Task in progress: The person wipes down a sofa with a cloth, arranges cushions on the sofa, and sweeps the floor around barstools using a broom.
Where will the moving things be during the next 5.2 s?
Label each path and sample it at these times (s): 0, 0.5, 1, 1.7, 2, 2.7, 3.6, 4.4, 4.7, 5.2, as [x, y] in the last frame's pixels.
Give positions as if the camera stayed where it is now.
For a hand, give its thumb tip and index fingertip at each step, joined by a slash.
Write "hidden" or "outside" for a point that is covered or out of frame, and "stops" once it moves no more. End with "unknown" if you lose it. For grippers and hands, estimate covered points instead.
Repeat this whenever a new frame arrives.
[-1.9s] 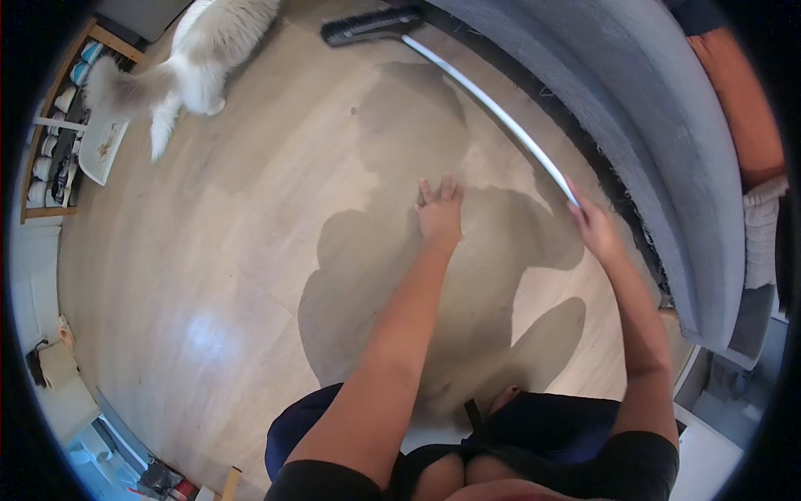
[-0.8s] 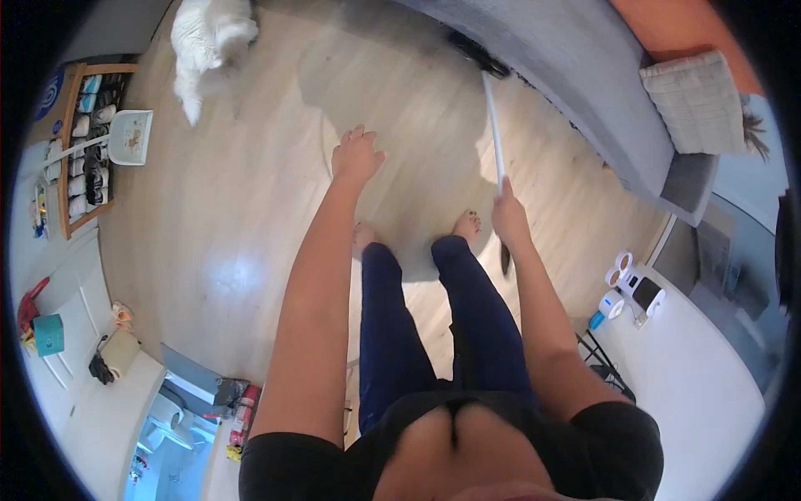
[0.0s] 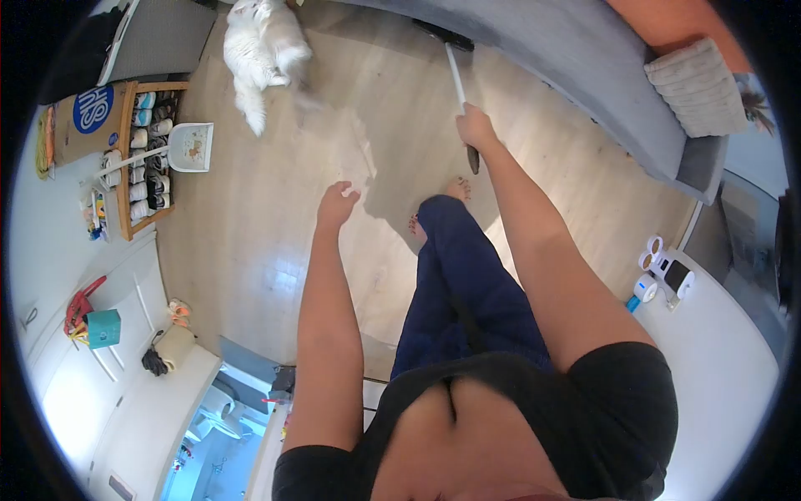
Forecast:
broom with white handle: [457, 81] [454, 114] [483, 109] [425, 129] [396, 284] [431, 260] [495, 239] [403, 335] [494, 339] [547, 338]
left hand: [358, 191]/[347, 183] [394, 130]/[385, 116] [434, 79]/[423, 69] [351, 131]/[355, 122] [355, 177]/[364, 170] [379, 268]/[380, 257] [480, 235]/[479, 230] [523, 277]/[523, 273] [546, 321]/[548, 322] [558, 340]/[564, 336]
right hand: [456, 122]/[459, 112] [492, 186]/[488, 173] [507, 184]/[504, 171] [428, 223]/[432, 202] [356, 353]/[370, 341] [387, 297]/[395, 288] [438, 288]/[447, 276] [346, 350]/[352, 346] [428, 363]/[436, 354] [512, 348]/[512, 340]

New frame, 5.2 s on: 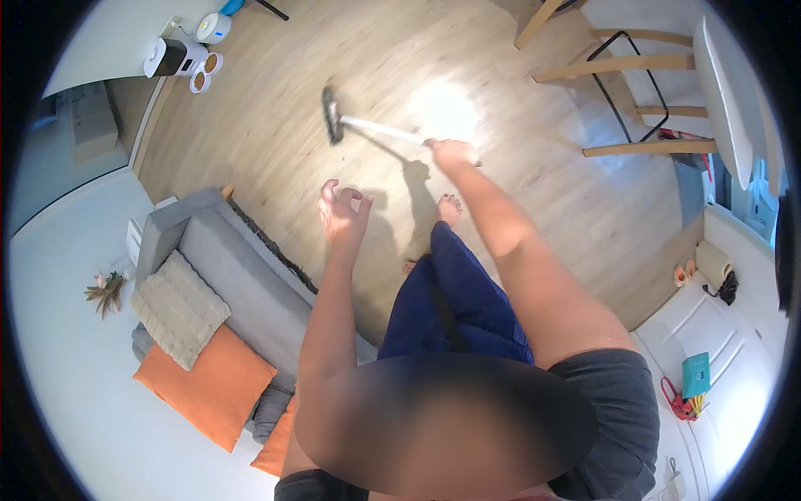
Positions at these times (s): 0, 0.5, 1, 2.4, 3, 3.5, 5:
broom with white handle: [379, 129] [561, 170] [334, 66] outside [558, 77] [514, 21] outside
white barstool with wooden legs: [551, 16] [551, 16] [551, 16] [551, 16] [551, 16] [551, 16] outside
left hand: [369, 200]/[359, 199] [397, 117]/[388, 108] [318, 40]/[316, 35] [337, 2]/[338, 5] outside unknown
right hand: [436, 152]/[432, 149] [593, 234]/[588, 224] [390, 88]/[379, 82] outside [585, 138]/[581, 130] [547, 84]/[540, 76] [537, 8]/[536, 9]

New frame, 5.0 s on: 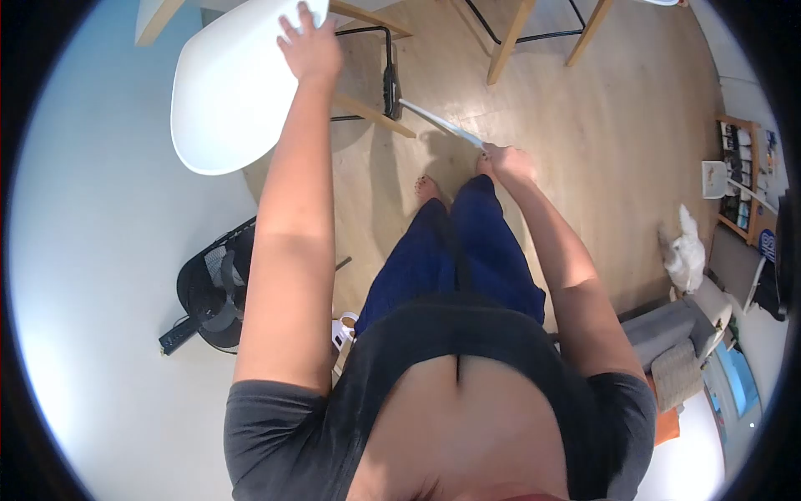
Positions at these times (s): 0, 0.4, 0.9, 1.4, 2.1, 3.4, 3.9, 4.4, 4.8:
broom with white handle: [438, 121] [502, 108] [402, 99] [415, 77] [468, 4] [403, 7] [490, 51] [509, 89] [509, 80]
white barstool with wooden legs: [275, 81] [295, 62] [290, 53] [297, 48] [270, 67] [279, 73] [276, 74] [306, 30] [303, 11]
left hand: [329, 41]/[330, 16] [321, 65]/[338, 31] [328, 40]/[326, 4] [328, 43]/[325, 8] [323, 53]/[322, 18] [336, 86]/[345, 48] [334, 74]/[340, 28] outside outside
right hand: [496, 154]/[490, 147] [562, 142]/[551, 133] [452, 113]/[445, 114] [470, 103]/[466, 98] [551, 39]/[536, 28] [454, 10]/[455, 12] [545, 90]/[539, 85] [537, 142]/[539, 138] [512, 124]/[508, 112]

